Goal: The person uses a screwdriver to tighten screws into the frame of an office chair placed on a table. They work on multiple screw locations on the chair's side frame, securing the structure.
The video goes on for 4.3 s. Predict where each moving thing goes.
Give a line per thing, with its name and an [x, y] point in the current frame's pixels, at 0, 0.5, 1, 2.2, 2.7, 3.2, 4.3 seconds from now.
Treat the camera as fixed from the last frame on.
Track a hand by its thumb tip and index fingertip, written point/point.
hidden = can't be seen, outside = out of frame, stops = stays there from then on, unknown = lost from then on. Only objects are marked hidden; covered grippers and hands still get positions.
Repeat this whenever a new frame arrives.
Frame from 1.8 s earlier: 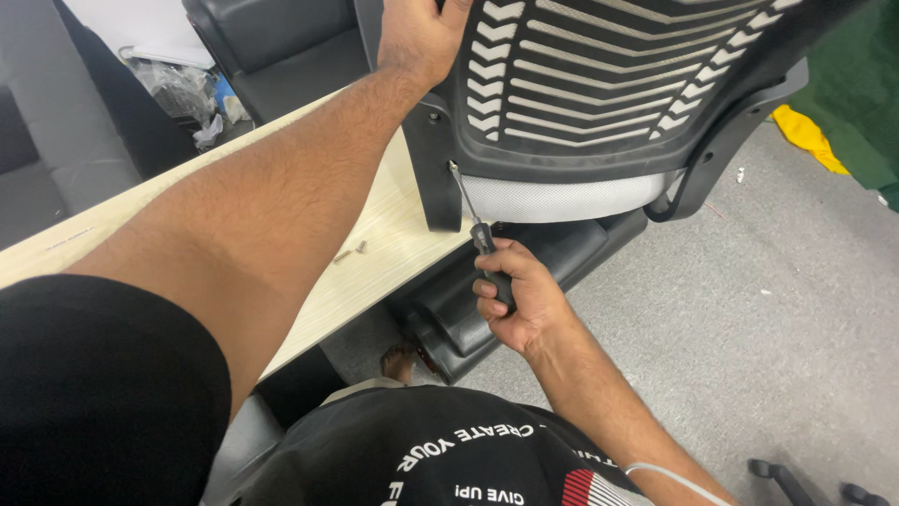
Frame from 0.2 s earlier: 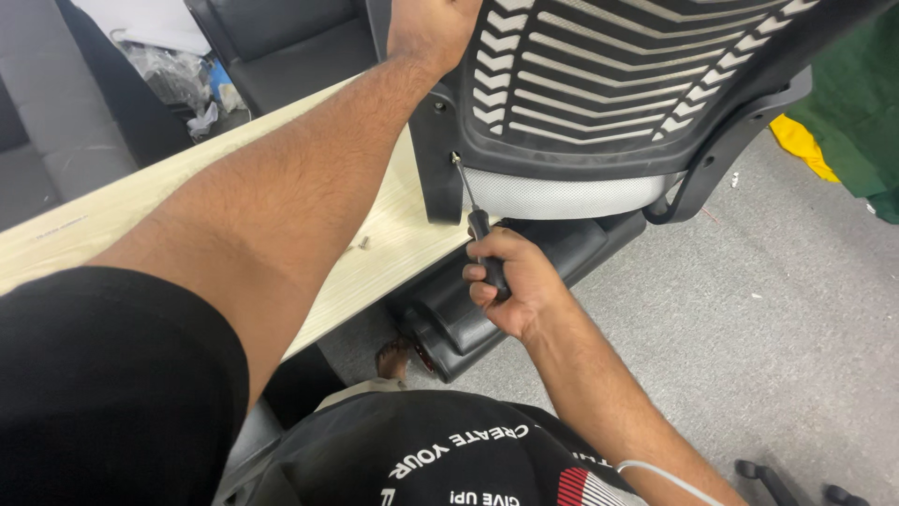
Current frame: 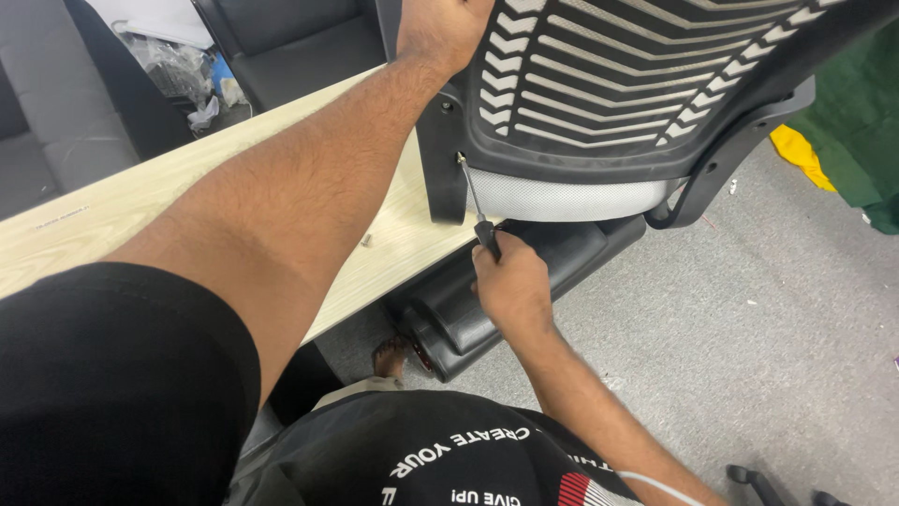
left hand: outside/[469, 5] outside/[475, 21] outside/[480, 20] outside/[478, 7] outside/[474, 0] outside/[481, 2] outside/[496, 12]
right hand: [479, 248]/[484, 245] [496, 232]/[469, 240] [482, 249]/[477, 250] [478, 247]/[476, 247] [486, 234]/[469, 242] [476, 226]/[462, 236] [487, 225]/[463, 235]

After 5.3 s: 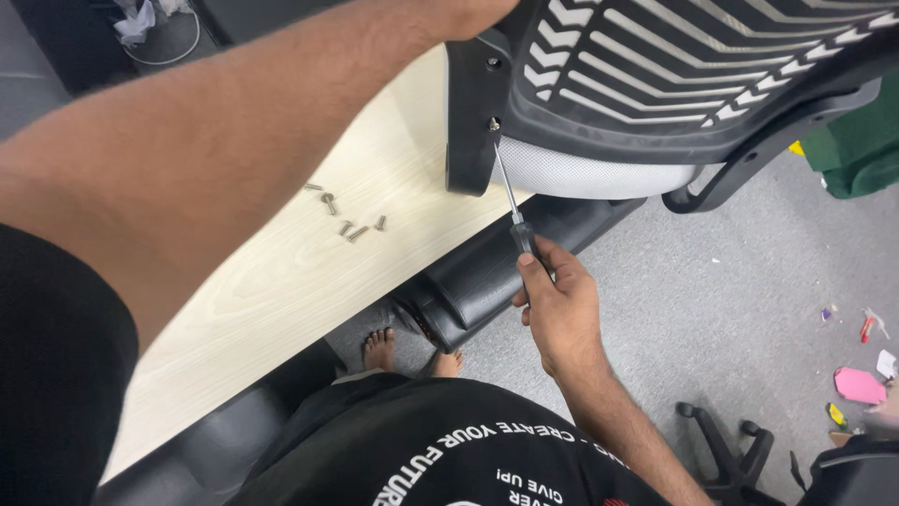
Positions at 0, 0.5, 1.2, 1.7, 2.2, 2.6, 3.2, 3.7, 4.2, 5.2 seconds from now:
black-handled screwdriver: [520, 228] [532, 220] [536, 214] [531, 214] [525, 224] [519, 224] [522, 226] [524, 220] [520, 210] [538, 204]
right hand: [526, 261]/[527, 246] [532, 250]/[538, 233] [528, 259]/[554, 230] [525, 248]/[547, 228] [521, 246]/[526, 237] [529, 233]/[511, 234] [533, 232]/[515, 234] [526, 241]/[523, 232] [523, 237]/[529, 225] [537, 227]/[536, 217]

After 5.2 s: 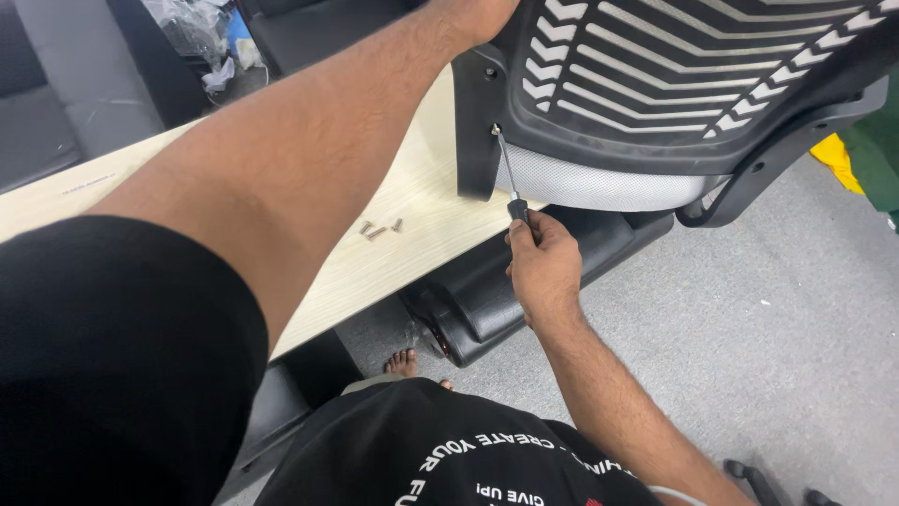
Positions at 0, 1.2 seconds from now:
left hand: outside/[505, 1] outside

